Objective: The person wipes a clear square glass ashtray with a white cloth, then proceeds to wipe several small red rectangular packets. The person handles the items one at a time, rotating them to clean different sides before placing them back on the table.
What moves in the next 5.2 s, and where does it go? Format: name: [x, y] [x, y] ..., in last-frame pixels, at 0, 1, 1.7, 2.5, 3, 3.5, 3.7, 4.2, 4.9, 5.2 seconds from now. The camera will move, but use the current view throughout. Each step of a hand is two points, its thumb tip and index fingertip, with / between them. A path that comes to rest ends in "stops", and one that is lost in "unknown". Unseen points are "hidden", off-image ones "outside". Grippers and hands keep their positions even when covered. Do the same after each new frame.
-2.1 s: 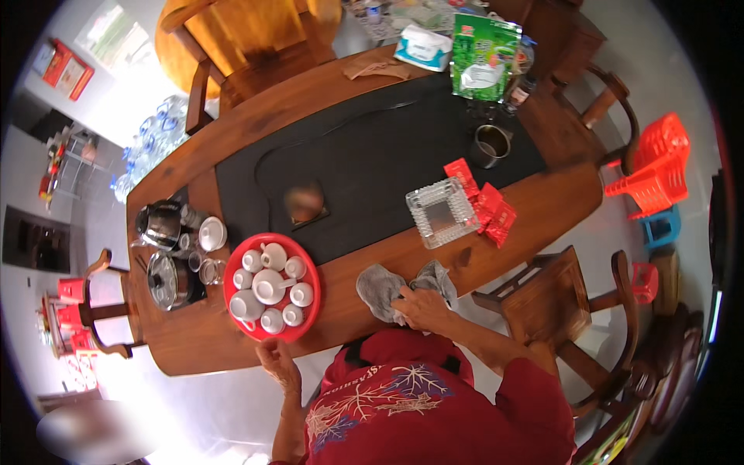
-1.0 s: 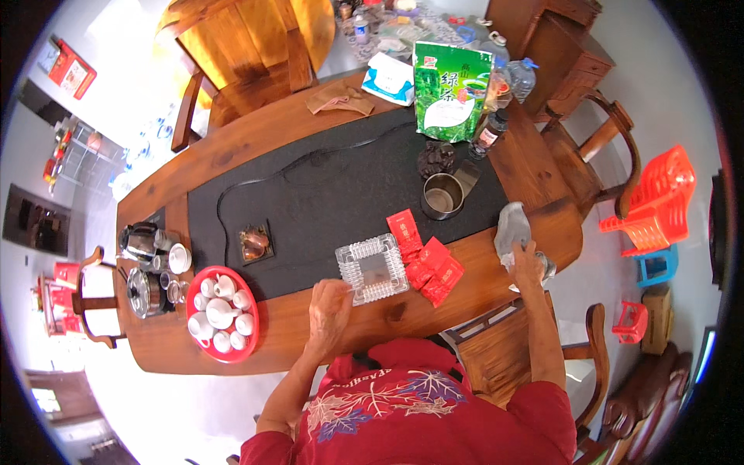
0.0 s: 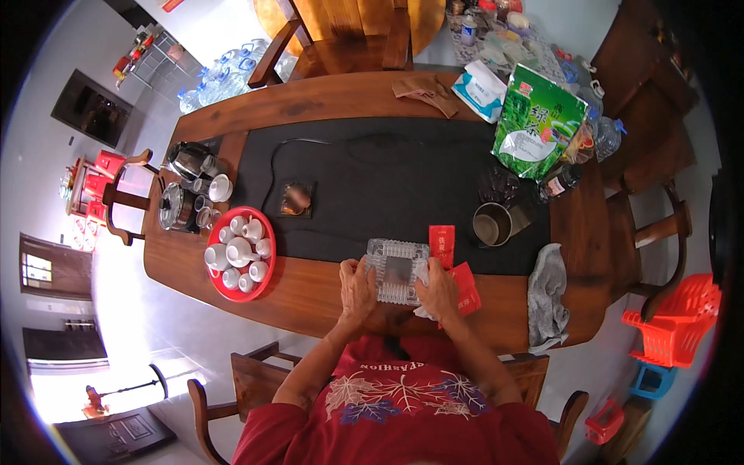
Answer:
clear square glass ashtray: [398, 271] [348, 255] [342, 278] [335, 250] [368, 254] [358, 276] [362, 274] [367, 278] [360, 247] [360, 249]
white wiping cloth: [423, 310] [313, 274] [314, 244] [331, 273] [347, 292] [348, 250] [352, 245] [364, 237] [393, 262] [403, 222]
left hand: [372, 270]/[367, 260] [305, 266]/[329, 261] [311, 268]/[331, 266] [303, 270]/[314, 256] [334, 268]/[345, 261] [350, 289]/[331, 269] [353, 287]/[339, 265] [351, 292]/[339, 269] [346, 264]/[352, 243] [348, 269]/[359, 248]
right hand: [418, 279]/[429, 262] [329, 293]/[313, 277] [330, 260]/[323, 245] [351, 290]/[347, 282] [363, 309]/[348, 299] [357, 259]/[349, 239] [358, 255]/[350, 238] [363, 234]/[364, 231] [381, 278]/[374, 260] [404, 232]/[390, 221]

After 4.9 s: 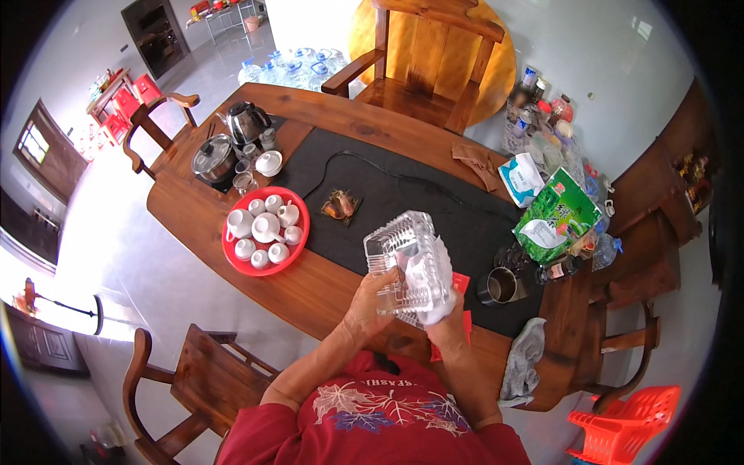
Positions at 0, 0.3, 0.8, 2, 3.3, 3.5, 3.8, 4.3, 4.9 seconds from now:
clear square glass ashtray: [405, 263] [402, 265] [386, 250] [386, 245] [391, 264] [421, 261] [392, 268] [396, 262] [400, 300]
white wiping cloth: [434, 282] [454, 253] [404, 300] [406, 289] [413, 239] [371, 271] [426, 238] [372, 299] [399, 261]
left hand: [394, 271]/[402, 257] [393, 276]/[404, 263] [376, 263]/[375, 248] [382, 256]/[398, 256] [404, 283]/[401, 259] [401, 290]/[399, 271] [395, 280]/[395, 251] [352, 253]/[388, 252] [365, 275]/[391, 275]
right hand: [418, 293]/[417, 276] [453, 260]/[443, 249] [405, 301]/[398, 286] [404, 300]/[416, 268] [410, 253]/[416, 224] [382, 291]/[374, 261] [423, 251]/[431, 229] [377, 311]/[380, 292] [401, 281]/[404, 253]

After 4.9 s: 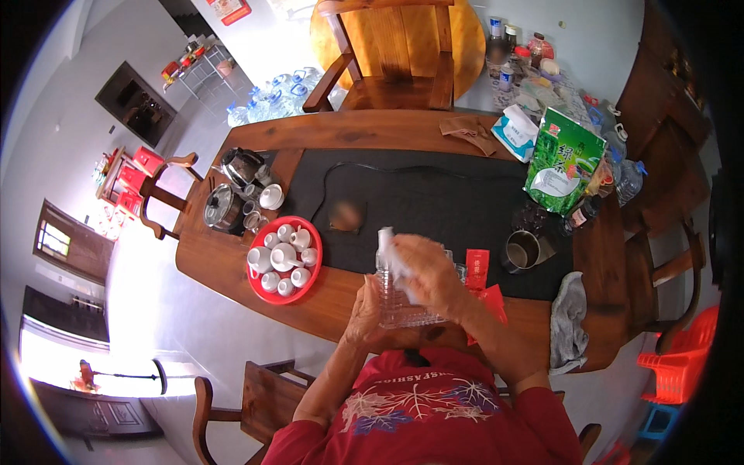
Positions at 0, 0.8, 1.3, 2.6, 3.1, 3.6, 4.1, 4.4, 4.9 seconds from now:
clear square glass ashtray: [407, 295] [401, 289] [390, 261] [389, 229] stops
clear square glass ashtray: [438, 291] [438, 291] [438, 291] [438, 291] [438, 291] [438, 291] [430, 286] [430, 285] [440, 274]
white wiping cloth: [393, 258] [435, 291] [425, 278] [470, 306] [512, 322] [506, 336] [487, 319] [453, 283] [413, 260]
left hand: [366, 280]/[397, 273] [395, 301]/[400, 293] [402, 300]/[399, 291] [389, 252]/[390, 252] [421, 286]/[423, 273] [427, 298]/[423, 287] [409, 280]/[402, 277] [415, 286]/[412, 279] [400, 273]/[421, 270]
right hand: [402, 276]/[394, 250] [437, 275]/[430, 281] [417, 268]/[427, 266] [477, 293]/[472, 287] [520, 310]/[517, 306] [509, 326]/[513, 326] [487, 311]/[490, 308] [453, 287]/[461, 269] [414, 288]/[407, 268]

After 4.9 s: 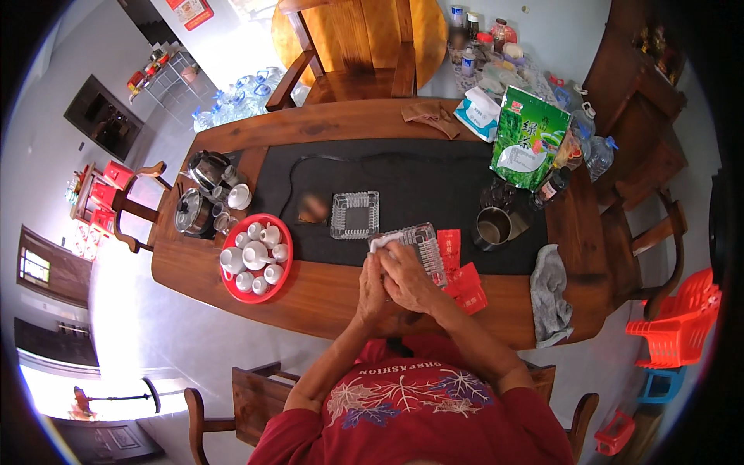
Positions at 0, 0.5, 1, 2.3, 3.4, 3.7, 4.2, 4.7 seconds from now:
clear square glass ashtray: [413, 257] [383, 259] [392, 255] [377, 253] [405, 257] [395, 274] [392, 275] [374, 249]
white wiping cloth: [382, 244] [396, 240] [389, 249] [393, 236] [356, 233] [384, 238] [385, 244] [420, 240]
left hand: [371, 258]/[393, 255] [367, 261]/[373, 260] [370, 259]/[385, 258] [351, 248]/[361, 247] [378, 264]/[382, 247] [381, 269]/[382, 250] [377, 276]/[378, 256] [356, 253]/[363, 241]
right hand: [386, 272]/[377, 252] [407, 253]/[407, 245] [400, 252]/[399, 237] [403, 251]/[403, 240] [368, 256]/[357, 245] [408, 247]/[394, 229] [399, 246]/[384, 231] [424, 253]/[416, 241]

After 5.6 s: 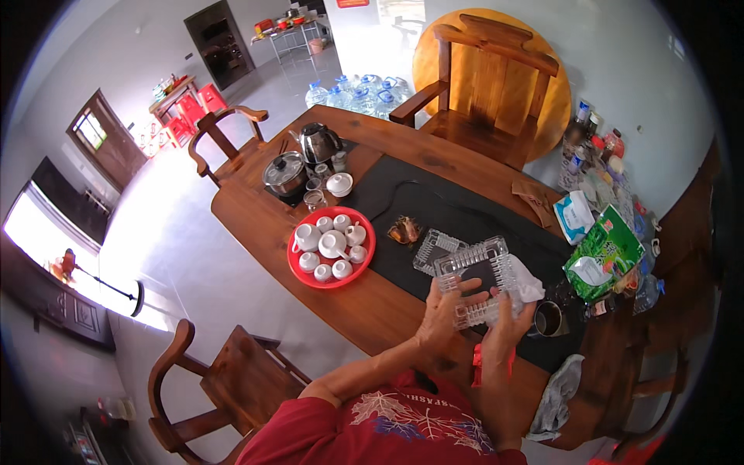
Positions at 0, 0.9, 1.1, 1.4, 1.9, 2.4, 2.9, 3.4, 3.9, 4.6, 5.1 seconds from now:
clear square glass ashtray: [478, 282] [480, 281] [481, 268] [467, 297] [462, 284] [459, 296] [464, 317] [458, 297] [456, 287] [468, 322] [458, 328]
white wiping cloth: [523, 282] [511, 254] [470, 287] [499, 268] [462, 293] [502, 274] [493, 263] [451, 325] [482, 303] [488, 273] [468, 280]
left hand: [460, 287]/[463, 279] [473, 314]/[478, 302] [467, 317]/[470, 298] [465, 331]/[475, 298] [447, 297]/[456, 279] [440, 292]/[454, 277] [454, 299]/[467, 294] [414, 272]/[462, 285] [415, 272]/[456, 272] [444, 288]/[476, 306] [450, 299]/[469, 313]
right hand: [504, 298]/[523, 277] [514, 271]/[515, 254] [476, 312]/[482, 292] [498, 282]/[500, 268] [455, 323]/[460, 305] [508, 285]/[499, 271] [488, 291]/[494, 272] [452, 343]/[453, 333] [463, 328]/[482, 309] [498, 287]/[501, 279] [462, 301]/[462, 293]

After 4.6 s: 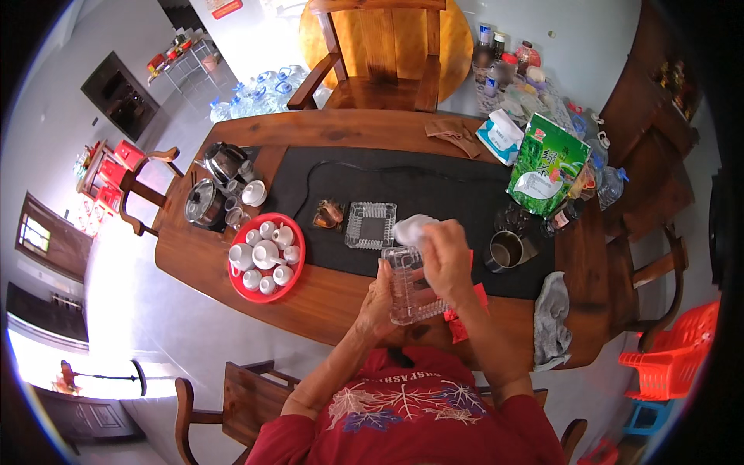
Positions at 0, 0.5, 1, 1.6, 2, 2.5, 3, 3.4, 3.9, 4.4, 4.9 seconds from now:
clear square glass ashtray: [415, 285] [403, 297] [410, 277] [394, 273] [413, 279] [404, 280] [397, 287] [394, 281] [391, 281] [388, 282] [384, 279]
white wiping cloth: [413, 230] [392, 246] [437, 236] [437, 260] [441, 283] [389, 308] [397, 262] [390, 301] [396, 257] [391, 280] [397, 309]
left hand: [376, 260]/[418, 265] [379, 272]/[410, 277] [398, 274]/[415, 269] [374, 262]/[399, 260] [379, 265]/[406, 266] [371, 268]/[405, 267] [373, 277]/[405, 264] [364, 279]/[391, 260] [361, 274]/[388, 262] [360, 281]/[389, 265] [350, 273]/[379, 248]
right hand: [429, 241]/[429, 232] [394, 269]/[390, 261] [450, 243]/[448, 237] [437, 272]/[438, 262] [443, 273]/[433, 257] [394, 321]/[390, 301] [408, 276]/[409, 263] [407, 310]/[399, 301] [402, 294]/[387, 269] [393, 304]/[389, 284] [410, 320]/[396, 309]

